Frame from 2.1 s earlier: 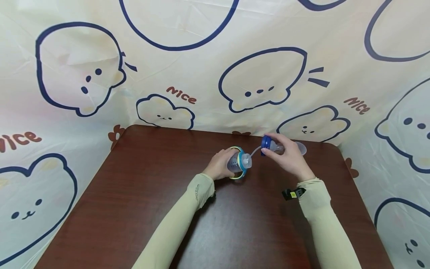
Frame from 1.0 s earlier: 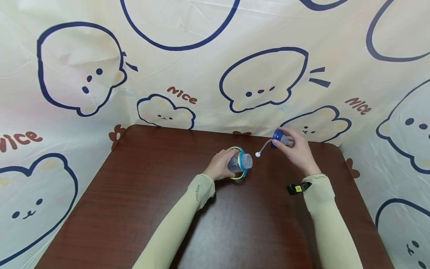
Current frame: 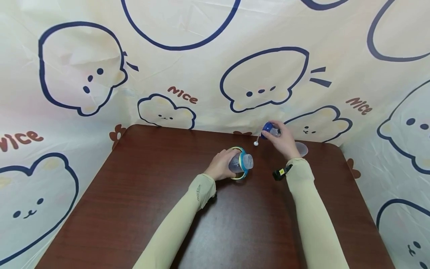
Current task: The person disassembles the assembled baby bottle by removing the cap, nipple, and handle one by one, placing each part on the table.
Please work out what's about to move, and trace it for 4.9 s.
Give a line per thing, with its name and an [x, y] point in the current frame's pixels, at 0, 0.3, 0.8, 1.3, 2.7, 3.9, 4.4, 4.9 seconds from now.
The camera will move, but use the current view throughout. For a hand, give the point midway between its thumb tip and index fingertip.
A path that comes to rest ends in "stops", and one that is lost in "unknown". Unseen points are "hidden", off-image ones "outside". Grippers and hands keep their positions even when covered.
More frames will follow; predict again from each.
blue nipple collar with straw: [268, 130] [266, 130] [269, 136] [271, 140] [271, 145] [274, 147] stops
right hand: [262, 126] [260, 127] [264, 133] [266, 137] [266, 143] [268, 144] stops

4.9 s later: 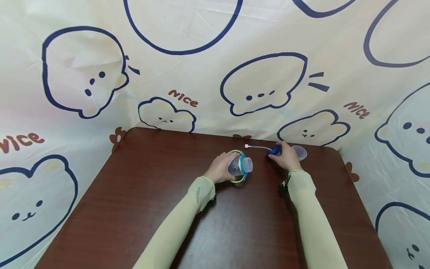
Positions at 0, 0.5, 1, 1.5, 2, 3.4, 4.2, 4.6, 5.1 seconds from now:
right hand: [270, 149] [270, 150] [271, 150] [270, 149] [269, 149] [250, 152] [238, 165] stops

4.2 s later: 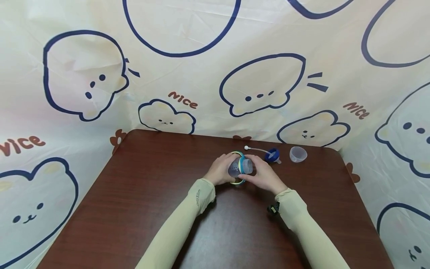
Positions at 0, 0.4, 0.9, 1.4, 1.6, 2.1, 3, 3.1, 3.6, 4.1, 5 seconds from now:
teal and yellow bottle handle: [241, 167] [241, 167] [241, 167] [243, 165] [245, 165] [254, 162] [277, 162] [280, 162] [292, 162] [303, 163] [315, 163]
right hand: [238, 166] [237, 166] [237, 166] [240, 165] [242, 164] [250, 162] [273, 162] [276, 161] [289, 162] [298, 163] [310, 163]

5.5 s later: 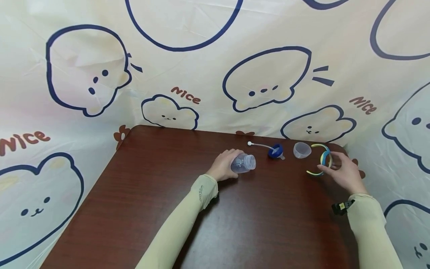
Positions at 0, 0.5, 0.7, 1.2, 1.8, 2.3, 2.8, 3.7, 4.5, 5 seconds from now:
right hand: [321, 159] [324, 161] [324, 160] [321, 158] [321, 160] [320, 160] [321, 161] [321, 163] [323, 161] [313, 148]

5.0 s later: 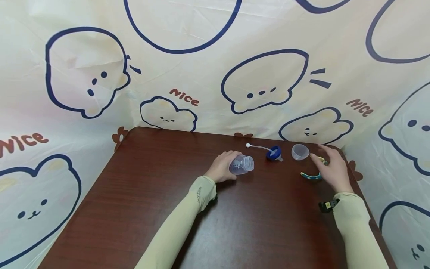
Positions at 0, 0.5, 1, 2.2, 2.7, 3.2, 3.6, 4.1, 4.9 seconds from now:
clear baby bottle body: [241, 164] [241, 164] [241, 164] [242, 158] [244, 154] [244, 152] [244, 152] stops
left hand: [235, 167] [236, 167] [235, 167] [235, 159] [237, 155] [238, 153] [238, 154] stops
right hand: [311, 149] [264, 153] [239, 162] [241, 154] [242, 150] stops

